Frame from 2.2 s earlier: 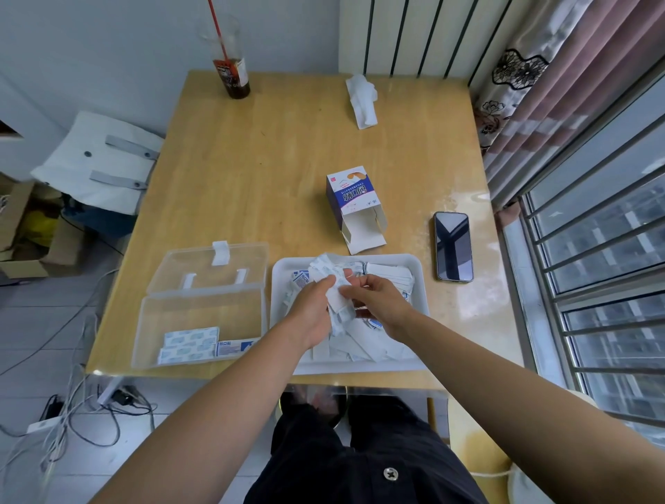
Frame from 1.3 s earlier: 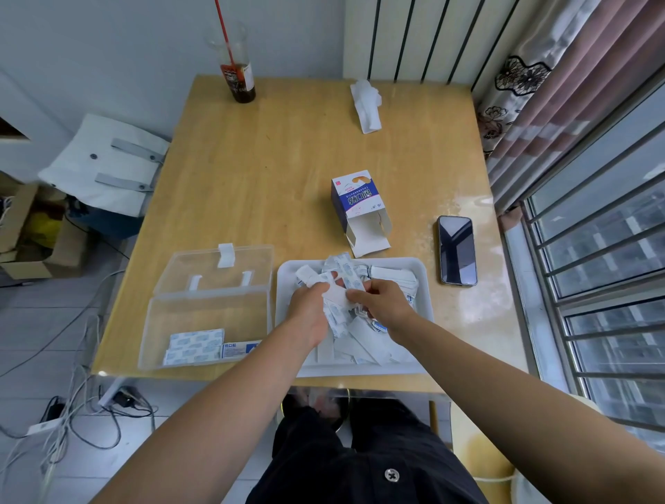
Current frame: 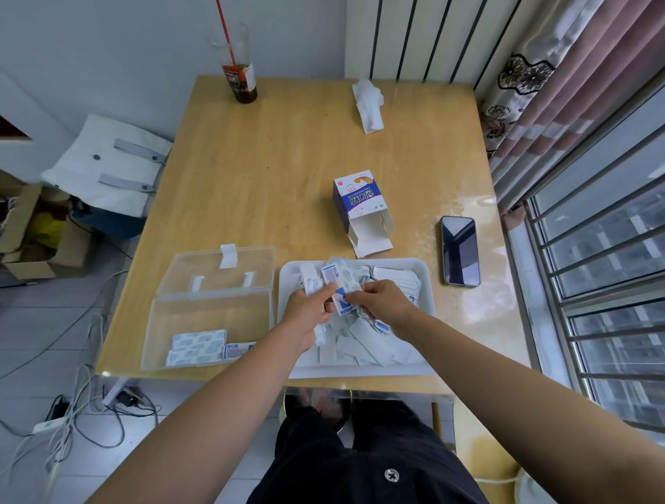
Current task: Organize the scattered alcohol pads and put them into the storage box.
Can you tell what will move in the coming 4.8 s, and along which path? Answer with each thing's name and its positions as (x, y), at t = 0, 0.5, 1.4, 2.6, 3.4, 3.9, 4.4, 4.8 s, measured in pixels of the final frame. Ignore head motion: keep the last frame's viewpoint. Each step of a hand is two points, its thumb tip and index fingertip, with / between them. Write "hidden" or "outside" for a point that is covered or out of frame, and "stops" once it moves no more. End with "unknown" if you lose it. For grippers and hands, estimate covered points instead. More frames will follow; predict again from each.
stack of pale green patterned packets: (332, 291) (321, 305) (334, 300) (339, 294) (316, 327) (300, 308) (318, 312) (336, 307)
left hand: (332, 285)/(337, 286) (310, 283)/(320, 281) (328, 285)/(341, 278) (322, 292)/(324, 297) (327, 302)/(339, 303) (296, 319)/(308, 307) (316, 300)/(334, 293) (332, 301)/(345, 288)
right hand: (345, 297)/(355, 303) (329, 304)/(338, 302) (328, 322)/(341, 312) (341, 285)/(353, 286) (359, 290)/(365, 292) (342, 306)/(347, 304) (347, 300)/(351, 305) (344, 310)/(352, 302)

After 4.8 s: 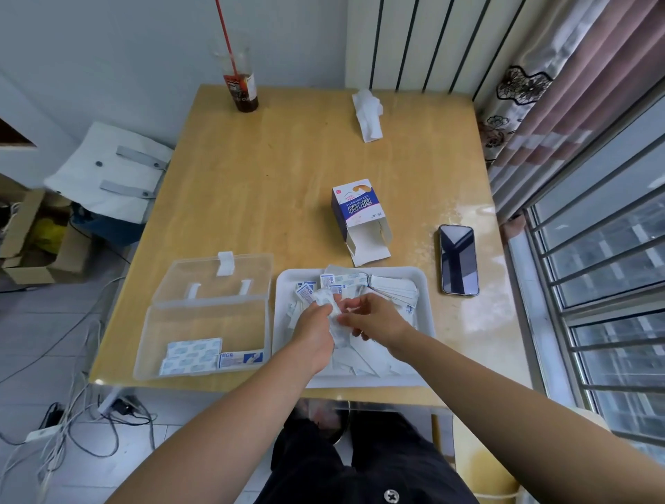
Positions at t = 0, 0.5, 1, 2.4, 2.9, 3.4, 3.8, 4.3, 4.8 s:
stack of pale green patterned packets: (334, 316) (327, 320) (342, 316) (342, 315) (328, 316) (317, 322) (307, 308) (335, 311) (309, 321)
left hand: (330, 309)/(343, 297) (326, 319)/(339, 310) (342, 314)/(355, 307) (355, 300)/(356, 302) (342, 304)/(344, 304) (334, 314)/(332, 317) (316, 313)/(311, 311) (327, 289)/(348, 297) (299, 302)/(315, 305)
right hand: (341, 319)/(349, 311) (394, 288)/(386, 288) (397, 297)/(382, 297) (365, 298)/(358, 296) (358, 299)/(352, 302) (358, 300)/(353, 307) (376, 290)/(375, 304) (348, 301)/(344, 311) (347, 306)/(354, 310)

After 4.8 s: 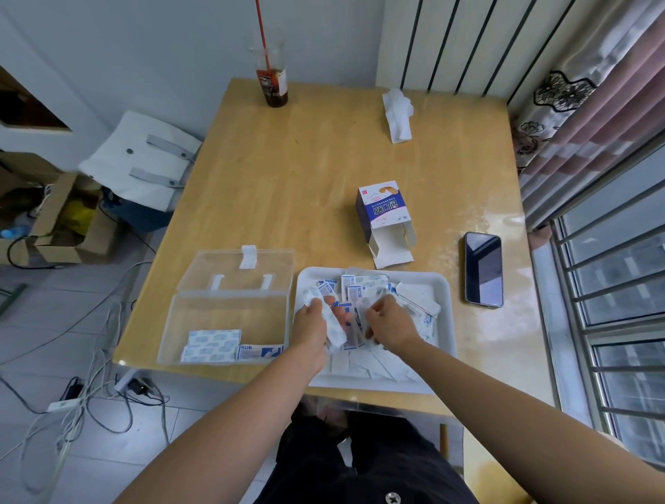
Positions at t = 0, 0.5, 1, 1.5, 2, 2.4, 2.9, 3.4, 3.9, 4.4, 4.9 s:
stack of pale green patterned packets: (328, 320) (324, 327) (346, 323) (362, 328) (363, 341) (361, 323) (342, 313) (316, 297) (278, 305) (246, 304) (243, 309)
left hand: (319, 300)/(336, 304) (317, 298)/(335, 315) (343, 294)/(359, 305) (345, 332)/(348, 318) (348, 345)/(353, 330) (354, 319)/(357, 319) (326, 300)/(332, 316) (307, 279)/(306, 300) (260, 298)/(260, 305) (234, 308)/(234, 295) (239, 312)/(241, 285)
right hand: (367, 309)/(373, 313) (368, 318)/(381, 327) (340, 324)/(358, 325) (376, 333)/(380, 334) (384, 350)/(379, 344) (374, 333)/(368, 325) (349, 315)/(339, 319) (324, 293)/(318, 307) (294, 308)/(277, 302) (272, 301)/(253, 295) (262, 302)/(248, 301)

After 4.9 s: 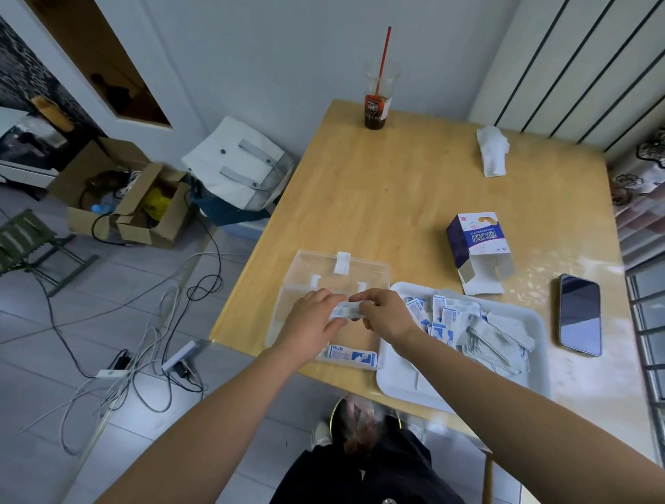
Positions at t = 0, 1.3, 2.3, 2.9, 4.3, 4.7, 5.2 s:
stack of pale green patterned packets: (347, 310) (339, 314) (316, 315) (308, 318) (316, 316) stops
stack of blue and white packets: hidden hidden hidden hidden (440, 332) (459, 332) (468, 324)
left hand: (346, 312)/(347, 287) (331, 308)/(325, 317) (277, 299)/(269, 290) (276, 313)/(275, 301) (414, 333)/(419, 329) (437, 332)/(438, 334) (428, 335)/(442, 333)
right hand: (366, 306)/(351, 303) (362, 310)/(351, 308) (330, 319)/(328, 320) (329, 320)/(327, 323) (434, 333)/(458, 341) (456, 326)/(470, 339) (473, 319)/(467, 323)

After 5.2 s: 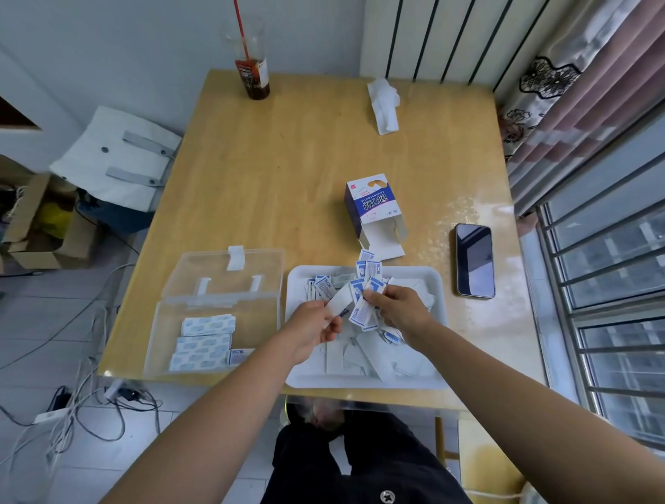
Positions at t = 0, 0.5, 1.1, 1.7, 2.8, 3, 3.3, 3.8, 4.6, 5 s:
stack of blue and white packets: (364, 298) (365, 310) (357, 307) (351, 302) (316, 307) (310, 304) (310, 301) (317, 298) (336, 303) (331, 306)
left hand: (328, 318)/(340, 313) (322, 337)/(333, 328) (308, 298)/(318, 317) (319, 296)/(337, 292) (319, 308)/(331, 303) (314, 308)/(324, 305) (306, 313)/(319, 309) (315, 300)/(319, 297) (339, 291)/(350, 291) (334, 299)/(347, 301)
right hand: (366, 292)/(364, 297) (364, 304)/(360, 310) (357, 305)/(354, 311) (360, 297)/(362, 308) (346, 290)/(344, 291) (334, 288)/(336, 296) (325, 294)/(325, 291) (339, 290)/(348, 293) (359, 292)/(358, 298) (373, 287)/(376, 290)

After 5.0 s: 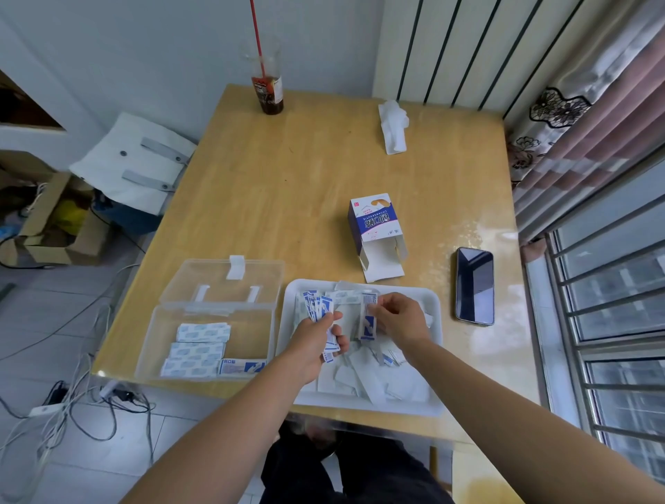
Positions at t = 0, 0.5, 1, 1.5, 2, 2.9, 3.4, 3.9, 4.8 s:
stack of blue and white packets: (325, 322) (335, 329) (346, 327) (348, 327) (328, 330) (302, 327) (296, 326) (274, 327) (221, 326)
left hand: (329, 315)/(342, 318) (335, 316)/(357, 323) (338, 348)/(348, 347) (334, 322)/(351, 328) (311, 325)/(324, 344) (292, 308)/(306, 320) (283, 318)/(290, 326) (262, 318)/(268, 319) (203, 325)/(209, 319)
right hand: (369, 306)/(371, 309) (343, 312)/(348, 319) (355, 329)/(354, 327) (353, 330)/(345, 323) (335, 341)/(333, 325) (311, 304)/(319, 320) (301, 310)/(305, 322) (280, 302)/(280, 324) (227, 321)/(227, 317)

